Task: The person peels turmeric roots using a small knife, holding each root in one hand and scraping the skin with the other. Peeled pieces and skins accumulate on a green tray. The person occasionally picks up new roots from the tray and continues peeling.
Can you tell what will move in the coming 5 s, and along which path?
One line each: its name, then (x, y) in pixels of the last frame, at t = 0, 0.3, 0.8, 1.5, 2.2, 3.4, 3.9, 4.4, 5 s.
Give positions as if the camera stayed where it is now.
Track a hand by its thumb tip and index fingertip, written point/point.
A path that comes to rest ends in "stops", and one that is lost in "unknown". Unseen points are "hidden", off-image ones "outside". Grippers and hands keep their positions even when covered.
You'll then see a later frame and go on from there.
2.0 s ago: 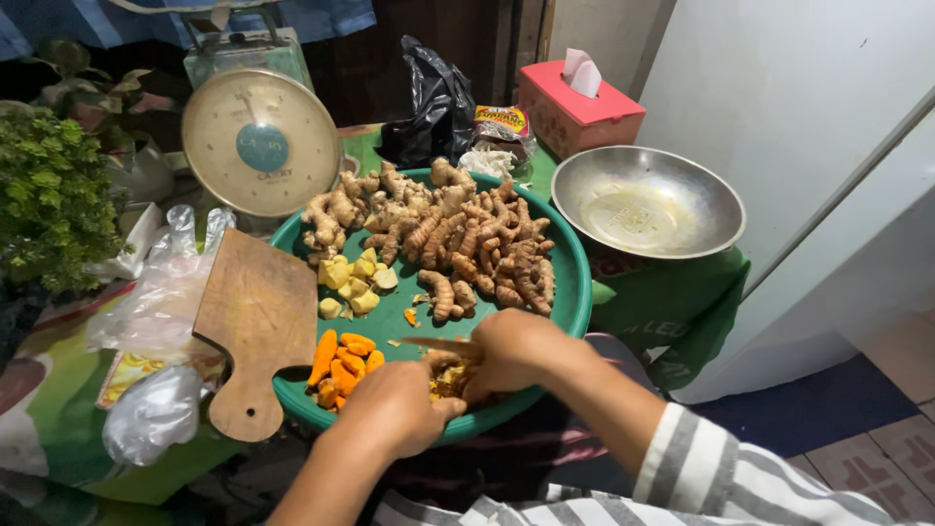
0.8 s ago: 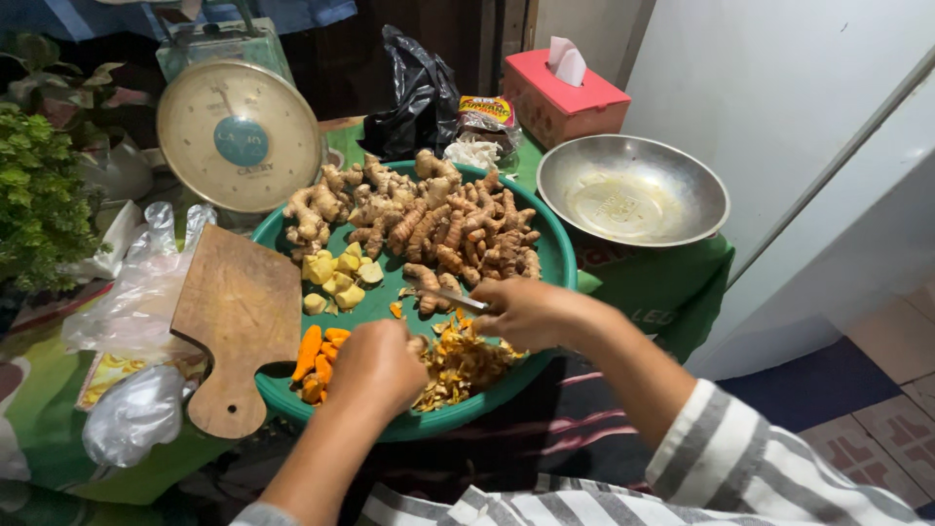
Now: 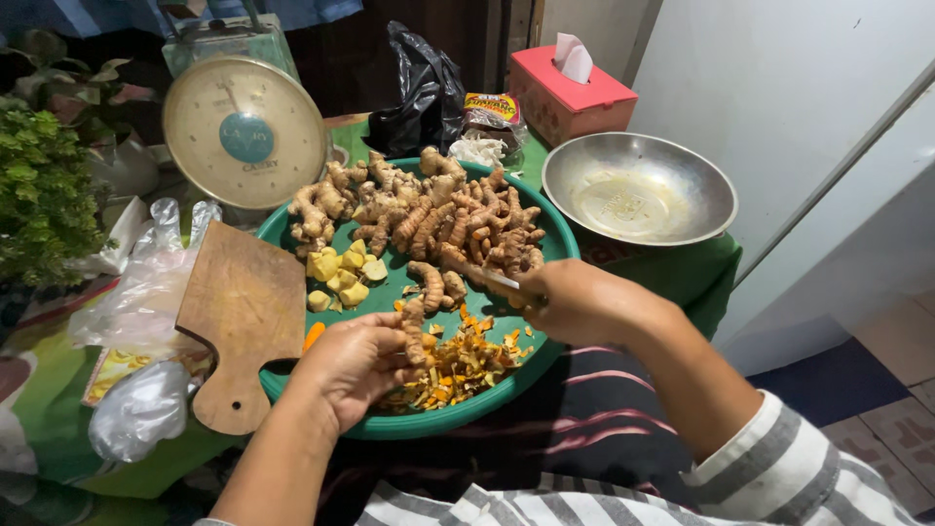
small steel knife: (517, 289) (495, 311) (488, 305) (459, 364) (440, 331) hidden (582, 208) (508, 246) (516, 280)
short ridged turmeric root: (413, 332) (430, 337) (451, 338) (391, 317) (404, 313) (443, 283) (463, 313) hidden hidden
branched turmeric root cluster: (510, 257) (510, 257) (510, 257) (510, 257) (510, 257) (508, 262) (502, 241) (467, 265) (466, 282)
left hand: (402, 337)/(412, 319) (435, 332)/(441, 324) (443, 318)/(458, 325) (393, 316)/(405, 304) (404, 318)/(409, 298) (453, 279)/(440, 260) (463, 216)/(470, 217) (448, 242)/(444, 246) (451, 247)/(446, 254)
right hand: (532, 318)/(523, 309) (452, 325)/(451, 317) (450, 350)/(451, 320) (434, 332)/(413, 287) (428, 326)/(407, 292) (505, 250)/(526, 229) (531, 221)/(528, 206) (472, 231)/(464, 241) (501, 241)/(488, 246)

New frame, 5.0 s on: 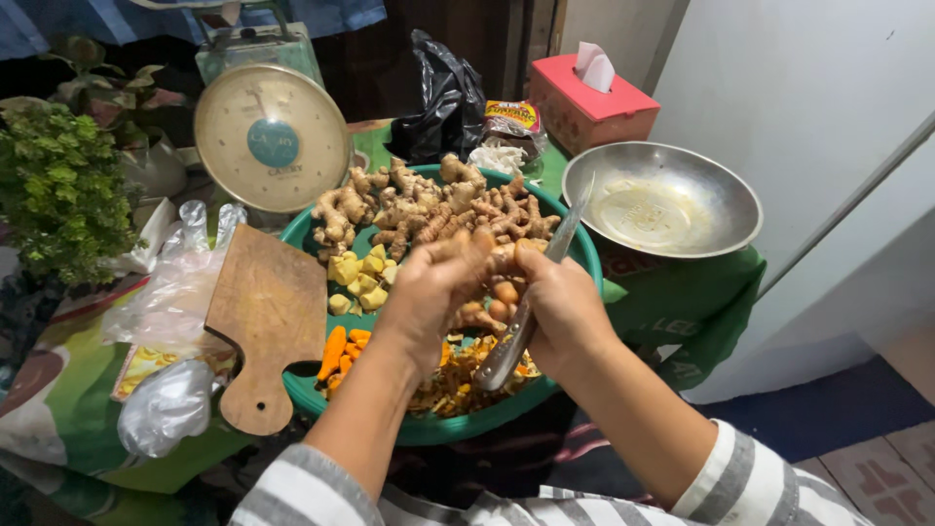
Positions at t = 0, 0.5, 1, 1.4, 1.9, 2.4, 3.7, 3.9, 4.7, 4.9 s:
small steel knife: (538, 285) (519, 276) (469, 301) (496, 314) (584, 305) (580, 309) (523, 274) (535, 311) (526, 315) (535, 294)
branched turmeric root cluster: (489, 285) (459, 308) (435, 325) (445, 330) (462, 305) (506, 238) (482, 261) stops
small turmeric piece: hidden hidden hidden hidden hidden hidden (421, 350) (422, 332) (440, 310) (445, 304)
left hand: (474, 250)/(468, 257) (427, 259)/(435, 273) (417, 269)/(439, 296) (413, 268)/(429, 294) (455, 282)/(453, 297) (491, 327)/(494, 300) (414, 298)/(440, 306) (417, 306)/(433, 297) (422, 327)/(411, 303) (444, 298)/(460, 311)
right hand: (523, 246)/(510, 251) (465, 265)/(461, 268) (434, 320)/(433, 288) (461, 275)/(444, 297) (538, 282)/(542, 286) (539, 284)/(543, 287) (518, 286)/(472, 253) (499, 302)/(502, 271) (481, 330)/(480, 307) (487, 321)/(484, 298)

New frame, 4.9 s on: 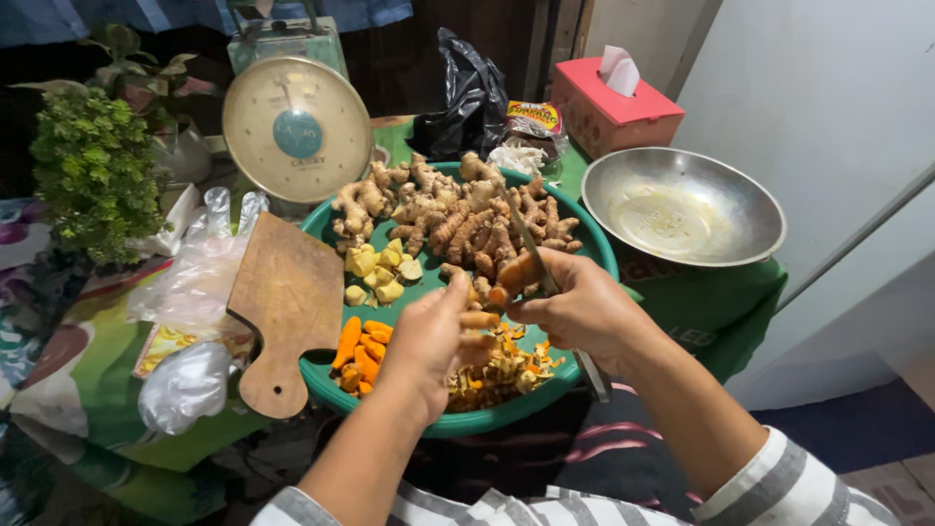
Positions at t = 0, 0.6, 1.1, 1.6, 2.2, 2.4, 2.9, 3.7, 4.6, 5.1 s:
small steel knife: (552, 289) (526, 329) (503, 365) (507, 366) (509, 366) (509, 364) (516, 370) (508, 369) (521, 350) (499, 363)
small turmeric piece: (460, 297) (443, 310) (444, 317) (447, 313) (451, 316) (459, 323) (448, 304) (451, 309) (460, 314) (447, 305)
left hand: (460, 290)/(474, 305) (431, 314)/(437, 301) (432, 319)/(441, 306) (436, 317)/(442, 302) (440, 317)/(447, 307) (451, 321)/(459, 313) (436, 312)/(438, 297) (439, 313)/(441, 300) (447, 316)/(452, 299) (435, 312)/(438, 298)
right hand: (504, 314)/(501, 292) (505, 341)/(479, 309) (496, 349)/(463, 311) (489, 338)/(463, 311) (486, 337)/(461, 312) (485, 331)/(468, 321) (493, 334)/(470, 296) (488, 340)/(460, 309) (499, 310)/(475, 299) (485, 338)/(455, 309)

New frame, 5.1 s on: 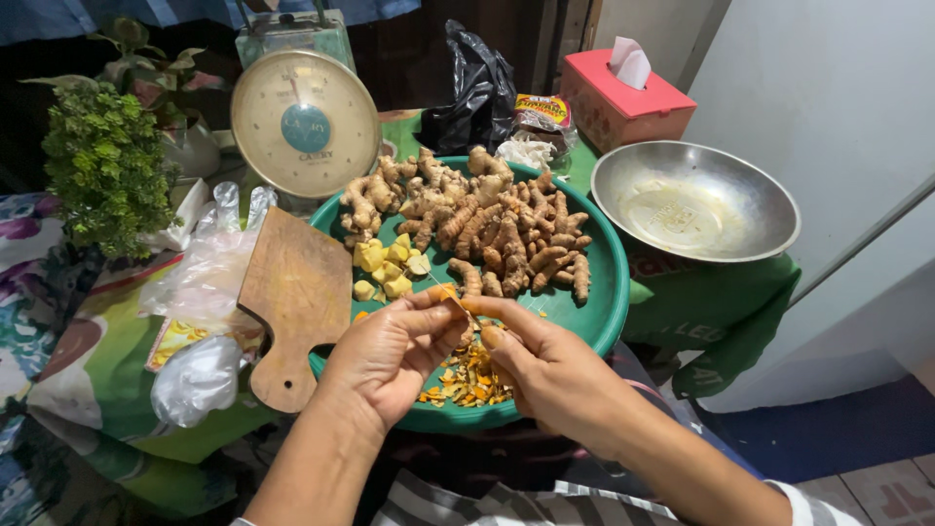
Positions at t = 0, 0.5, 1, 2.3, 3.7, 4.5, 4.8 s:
small steel knife: (504, 362) (512, 353) (517, 347) (509, 361) (511, 362) (527, 352) (510, 361)
small turmeric piece: (453, 302) (467, 308) (480, 321) (464, 310) (457, 305) (473, 319) (449, 302)
left hand: (441, 310)/(443, 296) (454, 310)/(455, 299) (469, 324)/(474, 308) (457, 316)/(458, 306) (447, 311)/(449, 297) (464, 326)/(469, 308) (439, 311)/(442, 295)
right hand: (490, 338)/(460, 308) (490, 323)/(467, 312) (498, 306)/(490, 314) (486, 325)/(475, 320) (488, 327)/(471, 318) (503, 312)/(491, 311) (490, 332)/(467, 299)

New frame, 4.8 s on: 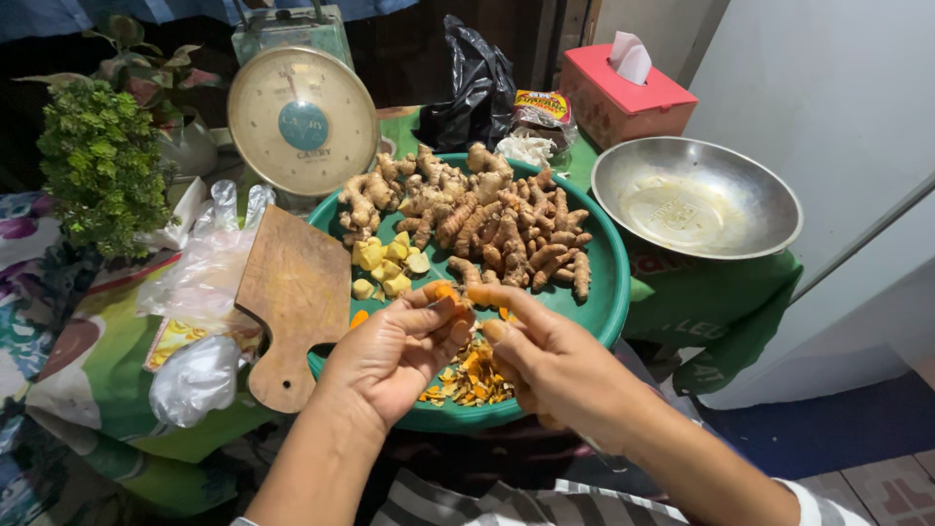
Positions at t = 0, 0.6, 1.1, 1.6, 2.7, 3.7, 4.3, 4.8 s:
small steel knife: (511, 358) (505, 352) (515, 341) (532, 343) (519, 346) (511, 361) (536, 357) (543, 356)
small turmeric piece: (450, 298) (456, 303) (475, 309) (466, 312) (479, 308) (461, 314) hidden hidden
left hand: (440, 308)/(443, 291) (452, 318)/(454, 300) (464, 317)/(468, 303) (454, 313)/(464, 295) (469, 317)/(476, 301) (455, 326)/(456, 314) (359, 312)/(367, 293) (434, 312)/(434, 292)
right hand: (492, 328)/(469, 295) (480, 328)/(471, 315) (496, 311)/(480, 311) (511, 298)/(493, 300) (489, 313)/(478, 312) (493, 328)/(464, 312) (523, 313)/(505, 321) (530, 312)/(515, 322)

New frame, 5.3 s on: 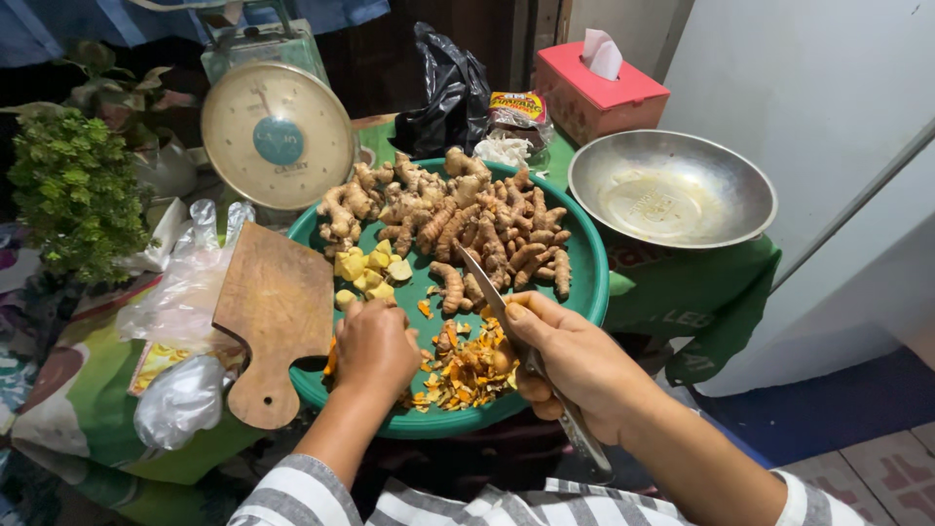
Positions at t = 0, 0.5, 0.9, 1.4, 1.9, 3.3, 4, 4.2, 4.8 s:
small steel knife: (527, 355) (532, 353) (522, 355) (490, 361) (489, 357) (493, 347) stops
small turmeric piece: hidden hidden (431, 303) (432, 304) (441, 303) (439, 298) (450, 303) (457, 310) (439, 302)
left hand: (412, 333)/(404, 326) (375, 308)/(378, 298) (416, 305)/(417, 292) (418, 314)/(418, 299) (428, 307)/(425, 297) (424, 305)/(427, 293) (436, 314)/(441, 300) (442, 312)/(447, 298) (425, 309)/(431, 297)
right hand: (511, 311)/(497, 327) (514, 310)/(504, 328) (506, 319)/(488, 318) (474, 342)/(446, 304) (468, 332)/(442, 306) (480, 326)/(455, 295) (475, 322)/(454, 312) (481, 320)/(461, 311) (478, 333)/(454, 302)

